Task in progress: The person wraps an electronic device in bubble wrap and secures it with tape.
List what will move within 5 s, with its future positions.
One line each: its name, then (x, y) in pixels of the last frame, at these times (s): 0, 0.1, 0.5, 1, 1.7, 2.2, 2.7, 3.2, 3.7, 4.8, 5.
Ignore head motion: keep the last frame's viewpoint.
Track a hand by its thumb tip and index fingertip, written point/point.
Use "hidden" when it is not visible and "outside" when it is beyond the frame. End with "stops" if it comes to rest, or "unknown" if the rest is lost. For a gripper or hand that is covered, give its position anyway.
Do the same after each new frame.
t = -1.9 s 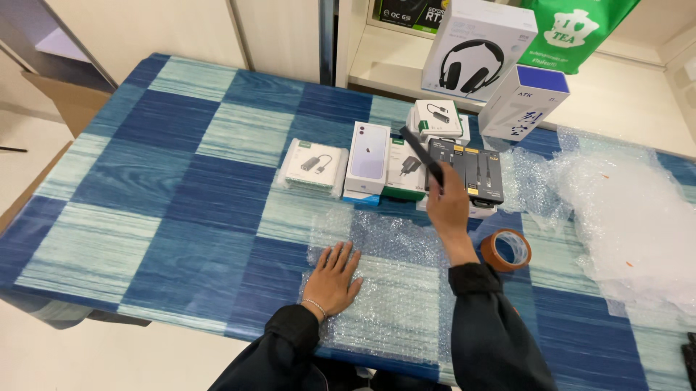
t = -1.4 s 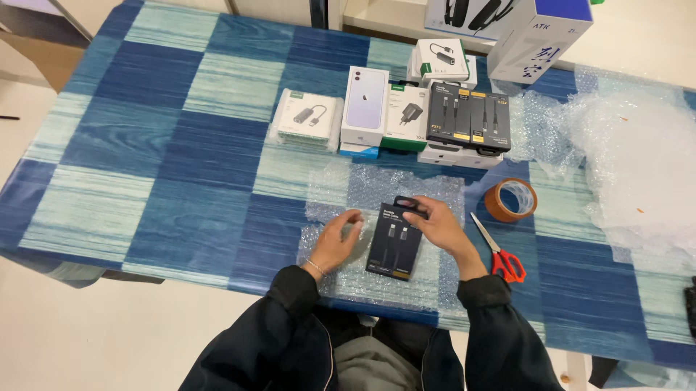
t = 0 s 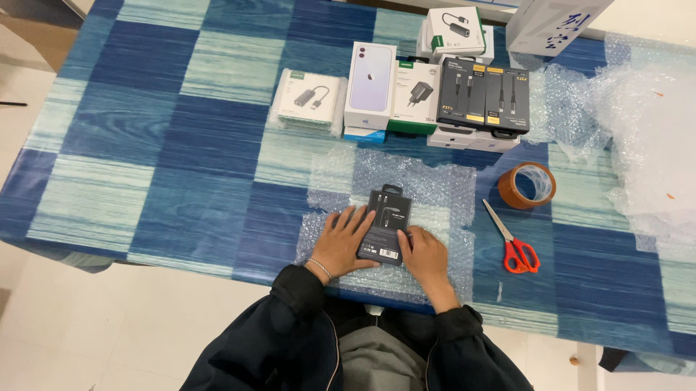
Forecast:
left hand: (379, 268)/(373, 214) (379, 268)/(373, 214) (382, 265)/(373, 212) (381, 254)/(373, 210) (347, 215)/(327, 189) (332, 205)/(325, 208) (371, 206)/(365, 207) (331, 204)/(333, 205) (378, 209)/(382, 209) (383, 227)/(382, 204) (391, 231)/(389, 206)
right hand: (399, 233)/(408, 235) (400, 232)/(408, 233) (404, 226)/(409, 226) (402, 225)/(410, 216) (455, 229)/(467, 220) (459, 236)/(459, 239) (397, 223)/(399, 217) (386, 232)/(387, 209) (380, 237)/(379, 214) (395, 219)/(404, 200) (397, 219)/(406, 201)

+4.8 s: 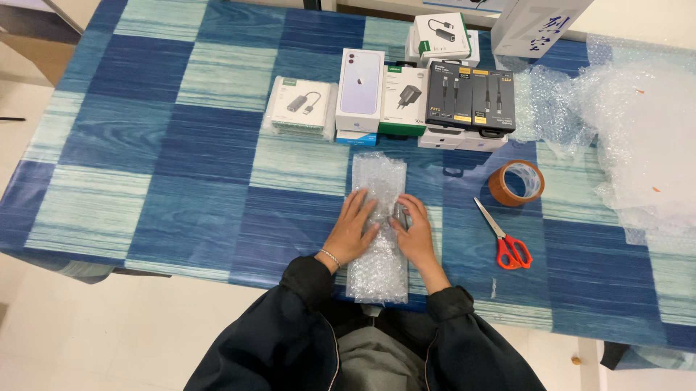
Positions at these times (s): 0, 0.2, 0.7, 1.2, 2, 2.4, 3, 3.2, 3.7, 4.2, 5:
clear bubble wrap sheet: (378, 227) (379, 227) (376, 226) (374, 226) (377, 226) (375, 228) (375, 226) (372, 224) (363, 225) (367, 225) (360, 226)
left hand: (377, 226)/(375, 204) (385, 230)/(382, 206) (380, 224)/(378, 205) (362, 213)/(367, 197) (382, 225)/(383, 199) (388, 219)/(379, 207) (381, 209)/(378, 206) (375, 204)/(370, 200) (359, 203)/(357, 204) (372, 217)/(378, 214) (321, 217)/(314, 192)
right hand: (388, 219)/(396, 200) (390, 219)/(398, 200) (384, 223)/(401, 195) (410, 214)/(415, 202) (386, 219)/(401, 192) (388, 223)/(390, 211) (386, 233)/(385, 207) (392, 238)/(381, 210) (360, 231)/(367, 202) (380, 223)/(379, 205) (398, 222)/(395, 203)

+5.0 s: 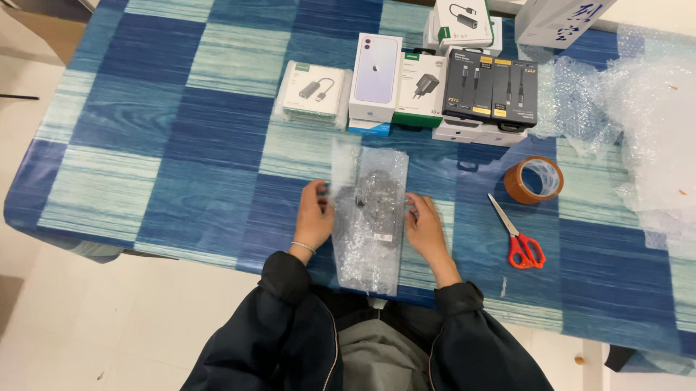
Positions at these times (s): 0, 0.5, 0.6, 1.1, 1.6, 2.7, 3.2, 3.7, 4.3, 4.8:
left hand: (330, 208)/(324, 182) (335, 196)/(333, 195) (346, 194)/(343, 195) (379, 206)/(378, 205) (378, 219)/(383, 210) (381, 217)/(385, 201) (385, 219)/(388, 192) (388, 221)/(390, 192) (373, 224)/(378, 209) (355, 235)/(364, 231)
right hand: (408, 215)/(406, 196) (368, 222)/(368, 199) (368, 222)/(368, 199) (372, 228)/(373, 197) (395, 205)/(392, 193) (405, 237)/(391, 224) (382, 212)/(391, 185) (392, 216)/(398, 190) (395, 220)/(395, 200) (401, 239)/(390, 230)

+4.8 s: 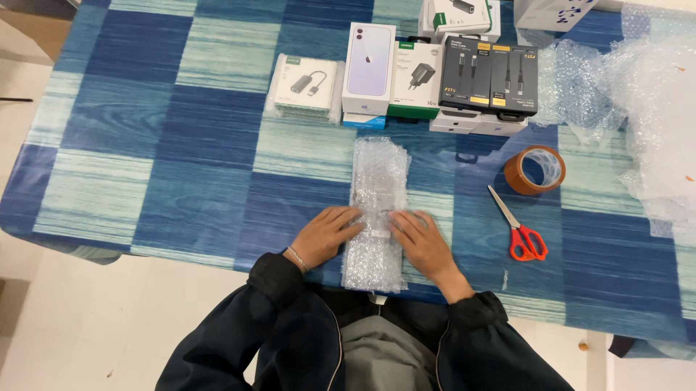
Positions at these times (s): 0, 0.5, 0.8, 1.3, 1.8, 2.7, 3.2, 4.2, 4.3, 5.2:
clear bubble wrap sheet: (376, 213) (378, 213) (378, 213) (380, 208) (380, 197) (380, 197) (378, 207) (378, 204) (378, 204) (380, 198)
left hand: (352, 231)/(361, 227) (349, 255)/(359, 250) (354, 259)/(357, 252) (360, 267)/(365, 247) (365, 236)/(362, 220) (361, 228)/(365, 221) (360, 271)/(362, 264) (360, 266)/(358, 258) (358, 262)/(357, 255) (357, 246)/(357, 244)
right hand: (400, 234)/(388, 225) (401, 270)/(387, 260) (395, 278)/(387, 270) (398, 258)/(396, 249) (397, 232)/(397, 223) (396, 227)/(387, 214) (395, 273)/(392, 264) (392, 261)/(395, 257) (388, 269)/(392, 255) (388, 255)/(395, 231)

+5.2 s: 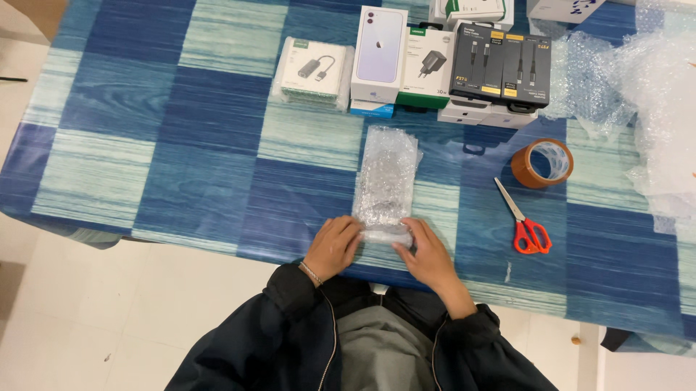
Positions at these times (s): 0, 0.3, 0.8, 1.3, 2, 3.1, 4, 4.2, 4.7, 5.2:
clear bubble wrap sheet: (386, 188) (385, 196) (383, 199) (385, 200) stops
left hand: (362, 235)/(361, 233) (371, 231)/(366, 229) (381, 204)/(374, 191) (404, 213)/(399, 184) (403, 213)/(400, 183) (401, 199)/(401, 171) (391, 193)/(392, 175) (401, 200)/(410, 183) (403, 199)/(411, 180) (400, 187)/(410, 175)
right hand: (392, 246)/(400, 221) (411, 227)/(411, 223) (408, 216)/(402, 206) (408, 222)/(409, 211) (413, 217)/(411, 198) (405, 196)/(410, 175) (409, 190)/(414, 186) (407, 191)/(415, 183) (402, 229)/(406, 206) (518, 179)/(527, 177)

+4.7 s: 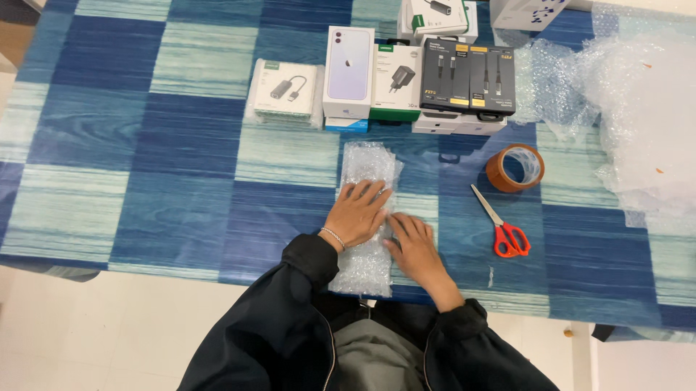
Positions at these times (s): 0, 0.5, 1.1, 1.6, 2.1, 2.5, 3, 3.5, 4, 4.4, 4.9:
brown packing tape roll: (514, 168) (514, 167) (427, 249) (433, 258) (433, 261) (431, 262) (449, 270) (450, 262) (447, 256) (448, 263) (448, 271)
left hand: (384, 213)/(390, 193) (380, 201)/(389, 188) (426, 250)/(422, 232) (420, 255)/(415, 245) (409, 233)/(415, 227) (413, 229)/(426, 221) (427, 244)/(444, 242) (428, 247)/(447, 242) (441, 230)/(447, 224) (440, 260)/(462, 261) (462, 225)/(458, 228)
right hand: (385, 242)/(388, 219) (495, 184)/(504, 182) (423, 258)/(422, 254) (421, 264)/(423, 266) (432, 282)/(428, 271) (429, 284)/(428, 276) (438, 292)/(434, 273) (499, 240)/(506, 229) (439, 267)/(442, 235) (437, 260)/(436, 237) (453, 253)/(451, 249)

